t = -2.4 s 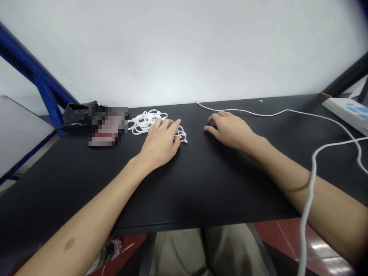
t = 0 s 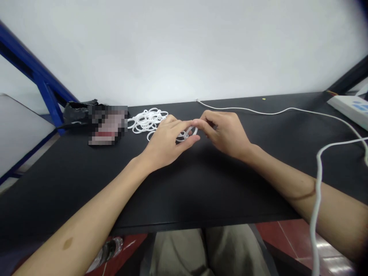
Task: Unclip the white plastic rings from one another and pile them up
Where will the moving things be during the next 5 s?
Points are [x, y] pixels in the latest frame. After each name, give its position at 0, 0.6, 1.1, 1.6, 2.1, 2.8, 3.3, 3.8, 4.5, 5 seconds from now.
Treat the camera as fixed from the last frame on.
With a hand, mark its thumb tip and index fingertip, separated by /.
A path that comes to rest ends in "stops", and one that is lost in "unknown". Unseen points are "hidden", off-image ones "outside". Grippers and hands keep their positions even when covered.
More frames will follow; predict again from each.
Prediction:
large pile of white plastic rings: [147, 120] [147, 120] [147, 120] [147, 120] [147, 120] [149, 119] [158, 121] [157, 123] [160, 124] [161, 128]
left hand: [198, 136]/[197, 128] [197, 139]/[194, 129] [198, 145]/[190, 135] [200, 148]/[186, 137] [194, 137]/[187, 119] [172, 122]/[165, 112] [162, 110]/[158, 106] unknown
right hand: [193, 120]/[203, 132] [191, 124]/[202, 133] [189, 127]/[200, 135] [187, 129]/[198, 136] [191, 123]/[199, 130] [190, 135]/[190, 129] [175, 152]/[181, 122] [169, 119]/[174, 107] [151, 97]/[160, 114] [167, 127]/[167, 121]

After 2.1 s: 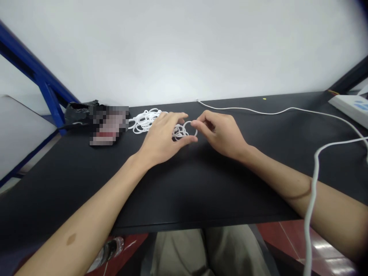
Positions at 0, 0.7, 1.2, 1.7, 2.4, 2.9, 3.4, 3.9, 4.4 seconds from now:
large pile of white plastic rings: [146, 120] [149, 119] [158, 121] [157, 123] [161, 124] [161, 128] [167, 131] [170, 133] [172, 135]
small pile of white plastic rings: [179, 133] [179, 133] [182, 140] [181, 138] [181, 138] [181, 140] hidden hidden hidden
left hand: [195, 137]/[187, 119] [173, 122]/[166, 112] [162, 111]/[159, 106] unknown
right hand: [191, 123]/[199, 130] [190, 135]/[191, 129] [175, 152]/[182, 122] [169, 119]/[174, 107] [151, 98]/[160, 115] [168, 128]/[167, 121] [175, 122]/[173, 122] [176, 117]/[176, 120] [176, 115]/[180, 123]

